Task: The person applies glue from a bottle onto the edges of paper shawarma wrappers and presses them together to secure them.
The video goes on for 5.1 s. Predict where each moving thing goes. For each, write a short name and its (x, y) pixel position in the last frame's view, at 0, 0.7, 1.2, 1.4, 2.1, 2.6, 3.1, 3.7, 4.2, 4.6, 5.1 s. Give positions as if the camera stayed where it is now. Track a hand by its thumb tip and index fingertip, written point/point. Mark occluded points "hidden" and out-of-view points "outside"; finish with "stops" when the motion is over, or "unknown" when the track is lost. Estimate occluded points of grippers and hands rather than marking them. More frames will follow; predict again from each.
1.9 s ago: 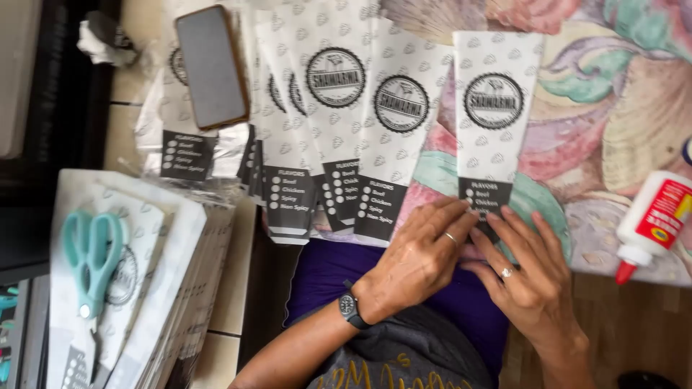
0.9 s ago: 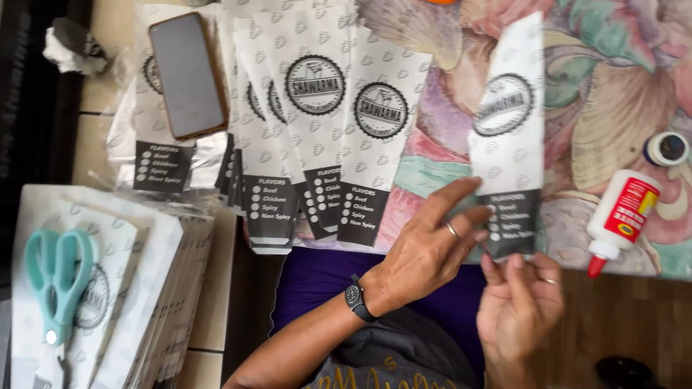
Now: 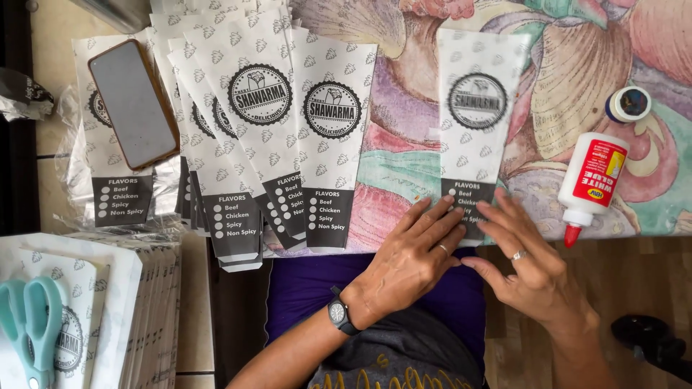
paper shawarma wrapper: (476, 130) (473, 130) (468, 132) (462, 131) (488, 126) (488, 126) (488, 126) (504, 128) (499, 130) stops
paper shawarma wrapper: (331, 139) (331, 139) (331, 139) (331, 139) (413, 132) (414, 135) (416, 133) (447, 127) (461, 125) (487, 129) (487, 129)
paper shawarma wrapper: (270, 128) (270, 128) (270, 128) (270, 128) (270, 128) (270, 128) (270, 128) (270, 128) (310, 129) (363, 140) (376, 141)
left hand: (466, 257)/(464, 226) (465, 240)/(462, 233) (444, 230)/(461, 221) (442, 234)/(455, 221) (416, 214)/(428, 193) (409, 247)/(409, 240) (401, 232)/(409, 226) (432, 234)/(442, 207) (348, 212)/(362, 174) (379, 220)/(380, 215) (389, 248)/(389, 238)
right hand: (464, 258)/(479, 223) (478, 239)/(480, 236) (490, 230)/(481, 224) (461, 233)/(457, 219) (444, 241)/(441, 231) (422, 247)/(424, 240) (433, 232)/(430, 234) (490, 219)/(490, 210) (445, 227)/(438, 213) (428, 238)/(419, 226) (402, 246)/(404, 239)

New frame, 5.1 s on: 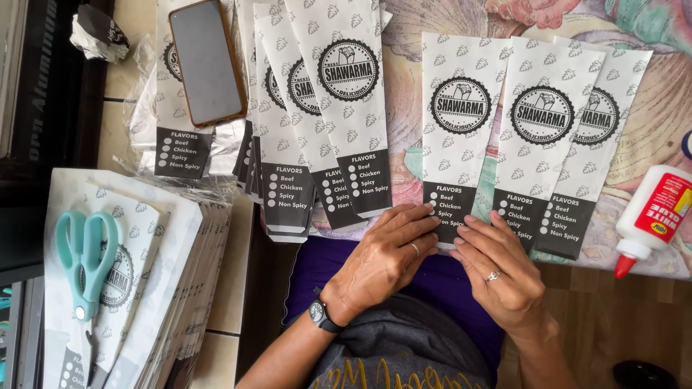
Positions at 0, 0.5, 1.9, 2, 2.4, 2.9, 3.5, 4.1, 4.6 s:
paper shawarma wrapper: (456, 138) (454, 136) (464, 151) stops
paper shawarma wrapper: (355, 105) (355, 105) (399, 142) (397, 143) (404, 141) (401, 142) (412, 135) stops
left hand: (438, 248)/(438, 238) (425, 231)/(439, 228) (408, 239)/(414, 233) (410, 240)/(413, 228) (396, 224)/(414, 219) (254, 186)/(226, 171) (143, 148)/(98, 184) (125, 155)/(144, 168) (131, 171)/(139, 181)
right hand: (449, 249)/(454, 242) (463, 237)/(460, 240) (414, 236)/(418, 247) (418, 229)/(420, 243) (427, 227)/(430, 236) (420, 232)/(419, 237) (425, 229)/(421, 236) stops

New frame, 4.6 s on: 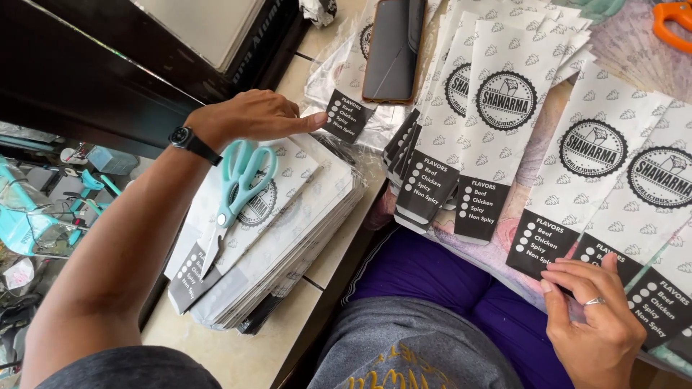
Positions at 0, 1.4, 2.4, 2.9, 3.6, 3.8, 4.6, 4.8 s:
paper shawarma wrapper: (573, 178) (573, 178) (573, 178) (584, 180) (614, 192) stops
paper shawarma wrapper: (495, 131) (495, 131) (495, 131) (502, 134) (538, 156) (540, 157) (541, 163) (540, 164)
left hand: (321, 121)/(300, 132) (339, 174)/(273, 169) outside (497, 209)/(506, 190) (477, 254)/(474, 243) (476, 251)/(478, 242) (480, 242)/(487, 244) (471, 236)/(485, 243)
right hand: (550, 272)/(545, 277) (553, 273)/(548, 277) (565, 287)/(538, 267) (536, 270)/(535, 247) (487, 261)/(499, 249) (489, 260)/(501, 256) (506, 256)/(511, 259) (504, 256)/(511, 260)

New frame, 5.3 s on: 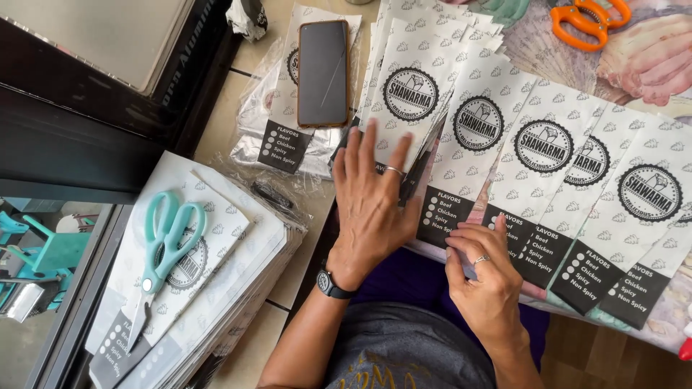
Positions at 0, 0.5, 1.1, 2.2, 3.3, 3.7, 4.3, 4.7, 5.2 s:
white glue bottle with red tip: (687, 344) (687, 344) (687, 344) outside outside outside outside outside (682, 327)
left hand: (415, 193)/(407, 138) (424, 167)/(407, 121) (498, 215)/(506, 196) (623, 314)/(636, 295) (621, 329)/(639, 290) (626, 321)/(640, 292) (607, 295)/(642, 291) (585, 285)/(579, 284) (566, 301)/(582, 286)
right hand: (452, 244)/(447, 244) (452, 242)/(449, 238) (531, 267)/(530, 260) outside outside outside outside outside (619, 324)/(666, 332)

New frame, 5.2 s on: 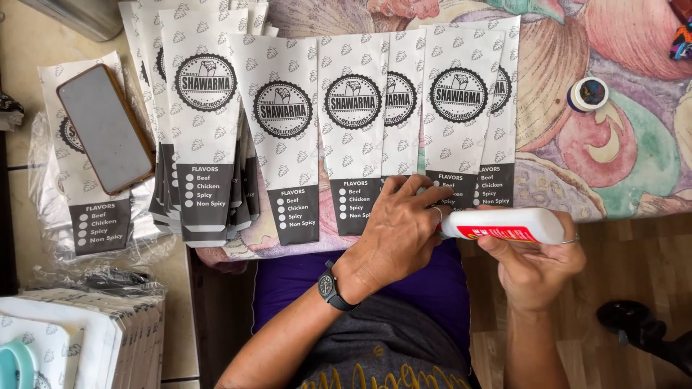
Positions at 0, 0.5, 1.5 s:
white glue bottle with red tip: (503, 226) (519, 230) (464, 226)
left hand: (442, 233)/(446, 214) (432, 214)/(446, 214) (395, 236)/(394, 219)
right hand: (485, 234)/(521, 222) (504, 238)/(550, 224) (446, 233)/(480, 215)

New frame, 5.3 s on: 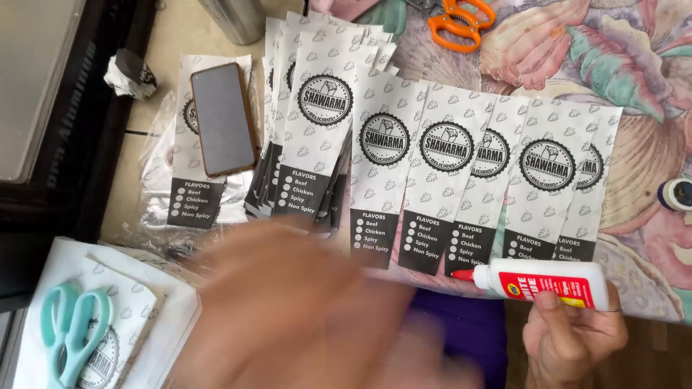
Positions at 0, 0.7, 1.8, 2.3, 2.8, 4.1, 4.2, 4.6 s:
white glue bottle with red tip: (538, 282) (494, 285) (514, 293) (468, 282) (487, 281) (447, 272) (498, 277) (673, 282)
right hand: (544, 291)/(573, 275) (489, 296)/(516, 278) (517, 304)/(544, 293) (468, 295)/(497, 278) (493, 295)/(526, 279) (449, 283)/(477, 263) (509, 288)/(540, 267) (686, 271)/outside

